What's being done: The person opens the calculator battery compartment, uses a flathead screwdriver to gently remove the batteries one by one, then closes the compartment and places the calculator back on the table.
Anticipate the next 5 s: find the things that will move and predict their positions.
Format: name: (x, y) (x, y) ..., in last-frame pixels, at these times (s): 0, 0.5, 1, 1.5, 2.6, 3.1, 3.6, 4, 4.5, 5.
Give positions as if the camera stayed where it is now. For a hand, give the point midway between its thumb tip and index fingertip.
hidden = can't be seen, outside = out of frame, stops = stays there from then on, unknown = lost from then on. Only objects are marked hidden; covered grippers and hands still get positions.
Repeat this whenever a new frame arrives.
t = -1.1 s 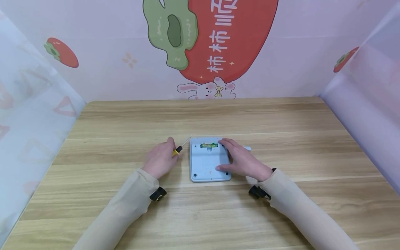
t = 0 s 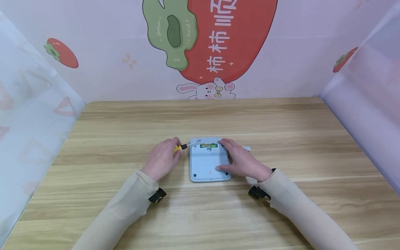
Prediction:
yellow-handled screwdriver: (182, 147) (183, 146) (184, 146) (191, 145) hidden hidden (188, 141) (183, 143) stops
left hand: (181, 150) (182, 148) (181, 149) (186, 147) (198, 142) (194, 140) (186, 142) (184, 145) stops

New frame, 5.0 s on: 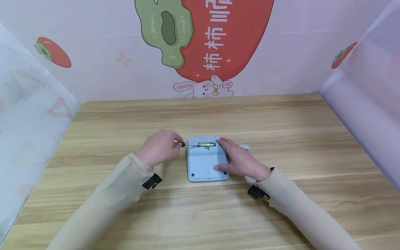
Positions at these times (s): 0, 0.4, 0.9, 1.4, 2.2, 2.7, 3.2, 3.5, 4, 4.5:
yellow-handled screwdriver: (181, 144) (186, 145) (194, 146) (194, 147) (194, 149) (193, 149) (190, 150) (188, 151) (182, 151) (176, 152)
green battery: (207, 144) (207, 144) (207, 144) (206, 143) (206, 140) (196, 99) stops
left hand: (181, 145) (185, 146) (191, 147) (192, 149) (192, 153) (192, 154) (189, 153) (188, 154) (183, 154) (176, 155)

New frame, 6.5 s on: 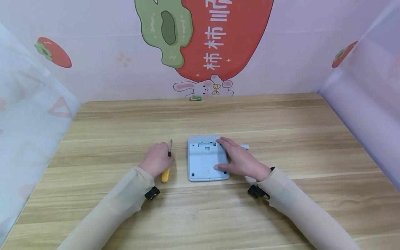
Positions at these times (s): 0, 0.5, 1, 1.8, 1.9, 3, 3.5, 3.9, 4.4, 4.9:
left hand: (169, 158) (169, 157) (171, 153) (192, 149) (193, 150) (199, 153) stops

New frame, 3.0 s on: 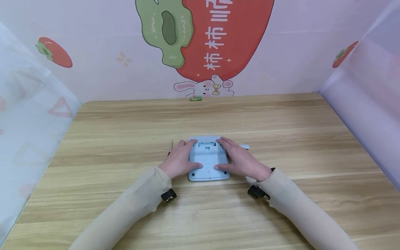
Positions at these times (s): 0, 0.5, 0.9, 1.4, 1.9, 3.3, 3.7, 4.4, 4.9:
light blue battery cover: (246, 147) (246, 147) (246, 147) (246, 147) (246, 147) (233, 147) (232, 147) (229, 145) (224, 139)

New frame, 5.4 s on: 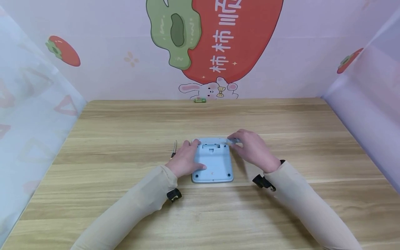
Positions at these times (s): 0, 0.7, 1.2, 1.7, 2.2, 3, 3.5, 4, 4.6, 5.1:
light blue battery cover: (233, 141) (225, 142) (218, 143) (213, 146) (211, 146) stops
right hand: (230, 143) (222, 145) (216, 146) (211, 148) stops

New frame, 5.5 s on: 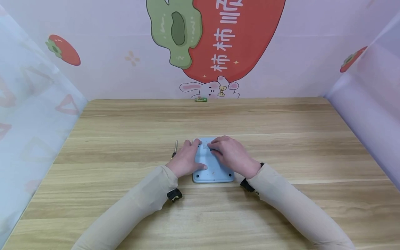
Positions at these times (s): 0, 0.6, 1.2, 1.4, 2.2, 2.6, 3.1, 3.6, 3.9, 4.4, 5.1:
light blue calculator: (212, 160) (212, 160) (212, 160) (212, 160) (212, 160) (212, 160) (213, 159) (213, 157) (212, 155) (212, 152) (211, 151)
light blue battery cover: (211, 147) (211, 146) (212, 146) (212, 146) (212, 146) (212, 146) (213, 145) (214, 143) (215, 141) (216, 139) (216, 138)
left hand: (204, 154) (204, 154) (204, 155) (204, 154) (197, 154) (197, 152) (196, 147) (199, 147) (200, 145) (202, 142) (196, 132)
right hand: (211, 150) (211, 150) (216, 150) (218, 150) (219, 150) (219, 150) (218, 149) (220, 147) (220, 146) (221, 144) (218, 141)

